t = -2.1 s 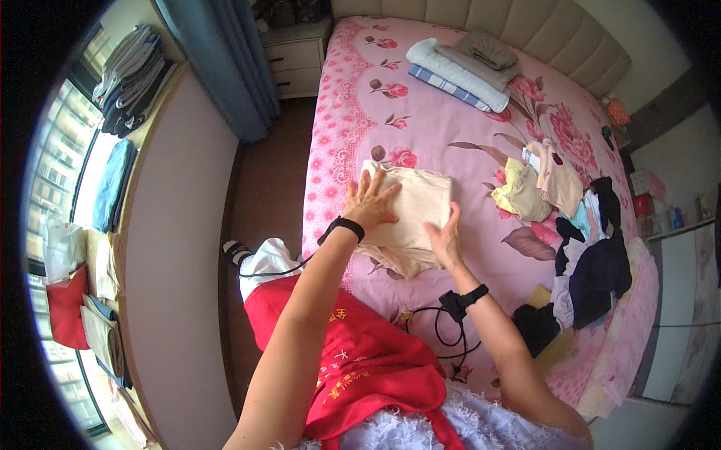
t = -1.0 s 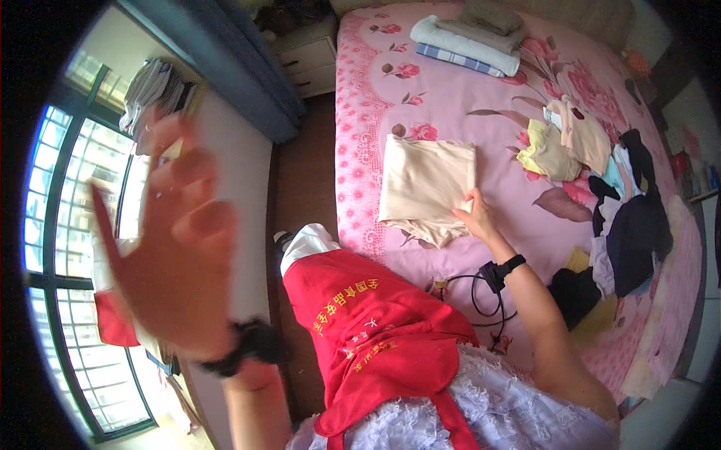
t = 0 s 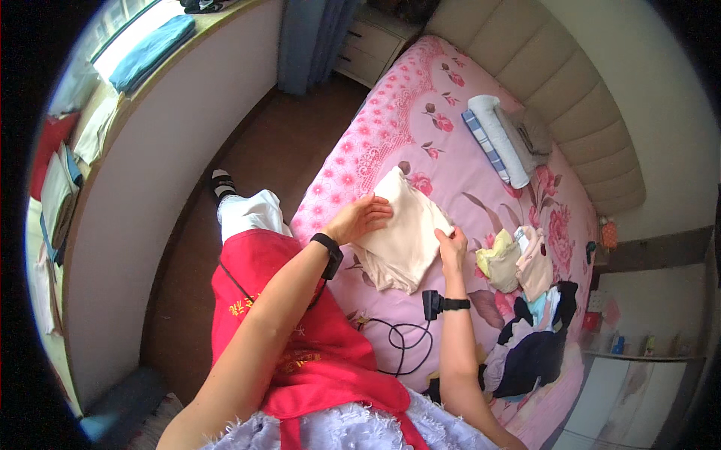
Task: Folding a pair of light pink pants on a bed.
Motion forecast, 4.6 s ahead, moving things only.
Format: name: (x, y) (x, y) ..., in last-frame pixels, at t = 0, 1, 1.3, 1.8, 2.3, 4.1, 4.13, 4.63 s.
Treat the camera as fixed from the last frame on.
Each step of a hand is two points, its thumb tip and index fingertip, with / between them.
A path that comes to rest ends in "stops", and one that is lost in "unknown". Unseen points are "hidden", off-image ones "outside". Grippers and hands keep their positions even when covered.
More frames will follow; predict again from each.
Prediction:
light pink pants: (402, 233) (393, 236) (392, 236) (391, 235) (391, 235) (395, 228) (386, 229) (406, 226)
left hand: (373, 193)/(389, 203) (377, 225)/(386, 212) (378, 225)/(386, 209) (378, 228)/(386, 209) (381, 225)/(386, 208) (383, 237)/(398, 206) (378, 231)/(393, 203) (411, 248)/(411, 228)
right hand: (437, 230)/(445, 228) (395, 191)/(389, 183) (390, 187)/(386, 174) (392, 179)/(384, 182) (393, 181)/(385, 180) (411, 227)/(434, 211) (406, 228)/(429, 210) (432, 244)/(448, 238)

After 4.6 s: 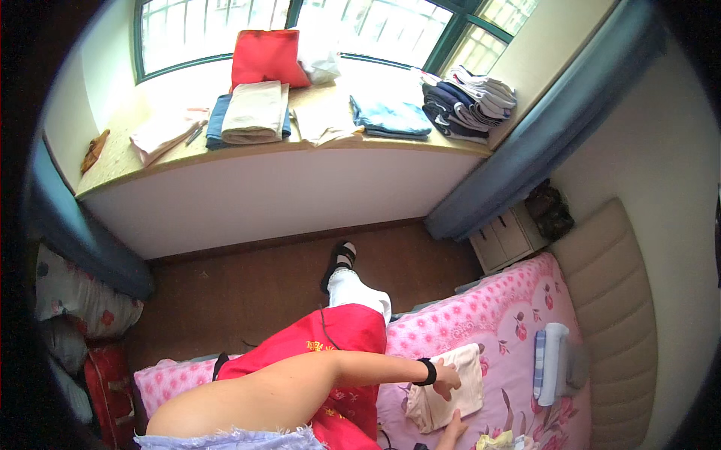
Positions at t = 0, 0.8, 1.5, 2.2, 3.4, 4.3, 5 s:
light pink pants: (448, 388) (460, 383) (431, 316) (354, 338) (367, 348) (359, 337) (362, 336)
left hand: (445, 404)/(453, 391) (436, 354)/(443, 345) (374, 273)/(406, 302) (322, 323)/(329, 314) (339, 314)/(358, 300) (330, 332)/(339, 323) (351, 325)/(356, 318)
right hand: (454, 413)/(466, 416) (480, 399)/(492, 387) (495, 313)/(467, 303) (394, 353)/(386, 346) (419, 363)/(415, 354) (389, 370)/(390, 353) (380, 357)/(393, 327)

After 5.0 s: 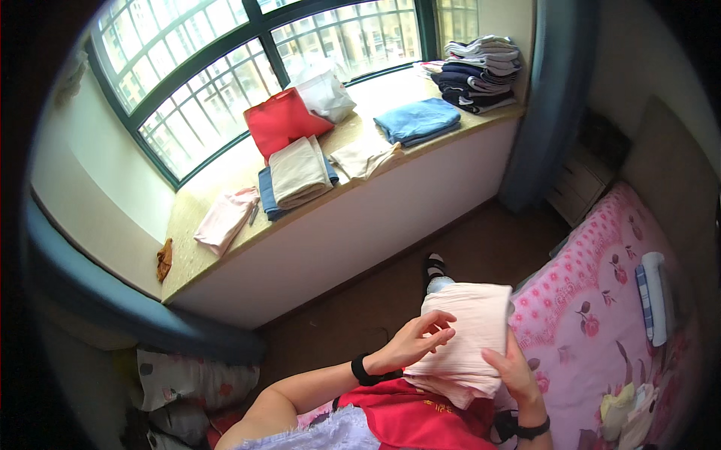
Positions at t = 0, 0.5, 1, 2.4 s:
light pink pants: (465, 337) (385, 305) (360, 303) (196, 178)
left hand: (451, 332)/(456, 323) (376, 317)/(383, 311) (343, 282)/(351, 274) (162, 188)/(175, 181)
right hand: (486, 351)/(491, 319) (374, 364)/(367, 336) (428, 349)/(424, 331) (495, 339)/(488, 331)

